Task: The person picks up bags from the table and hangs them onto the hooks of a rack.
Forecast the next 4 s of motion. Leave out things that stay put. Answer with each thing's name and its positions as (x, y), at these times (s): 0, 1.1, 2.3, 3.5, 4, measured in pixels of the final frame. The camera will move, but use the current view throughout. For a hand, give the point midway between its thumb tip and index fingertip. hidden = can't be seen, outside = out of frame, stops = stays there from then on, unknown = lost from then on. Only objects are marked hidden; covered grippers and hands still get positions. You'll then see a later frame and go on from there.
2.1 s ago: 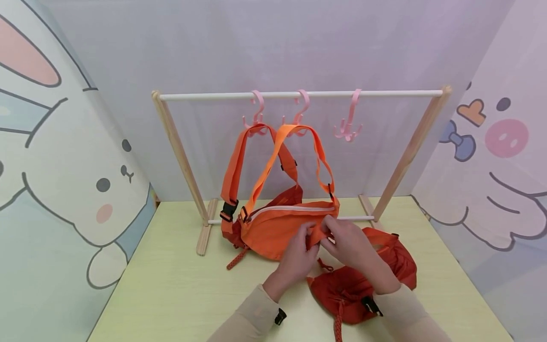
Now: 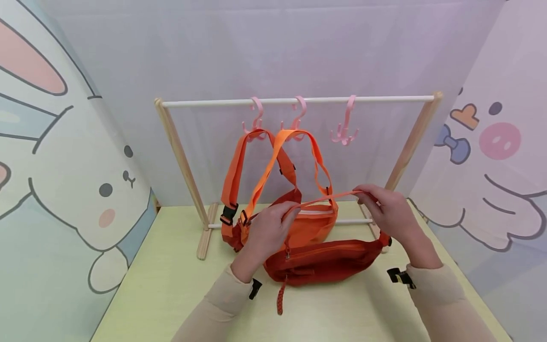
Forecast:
dark red waist bag with orange strap: (326, 261) (340, 225) (347, 208) stops
left hand: (302, 211) (311, 163) (318, 132) stops
right hand: (359, 196) (383, 143) (382, 131) stops

